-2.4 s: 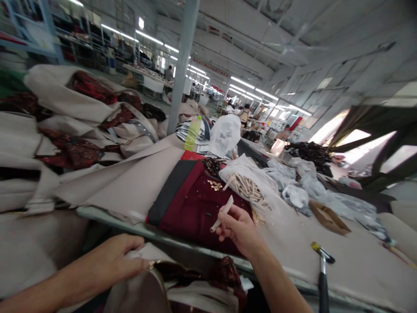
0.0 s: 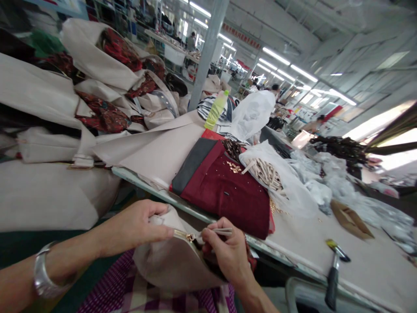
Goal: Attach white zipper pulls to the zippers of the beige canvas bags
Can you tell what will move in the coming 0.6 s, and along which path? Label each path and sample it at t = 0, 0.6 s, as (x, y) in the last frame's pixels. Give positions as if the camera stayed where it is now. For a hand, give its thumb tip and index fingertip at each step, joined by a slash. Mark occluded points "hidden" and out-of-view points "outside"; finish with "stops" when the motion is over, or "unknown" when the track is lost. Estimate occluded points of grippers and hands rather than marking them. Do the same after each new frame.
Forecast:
beige canvas bag with red patterned lining: (177, 260) (213, 261)
white zipper pull strip: (218, 232) (235, 224)
left hand: (174, 234)/(170, 234) (204, 258)/(213, 237)
right hand: (203, 229)/(208, 237) (233, 217)/(230, 226)

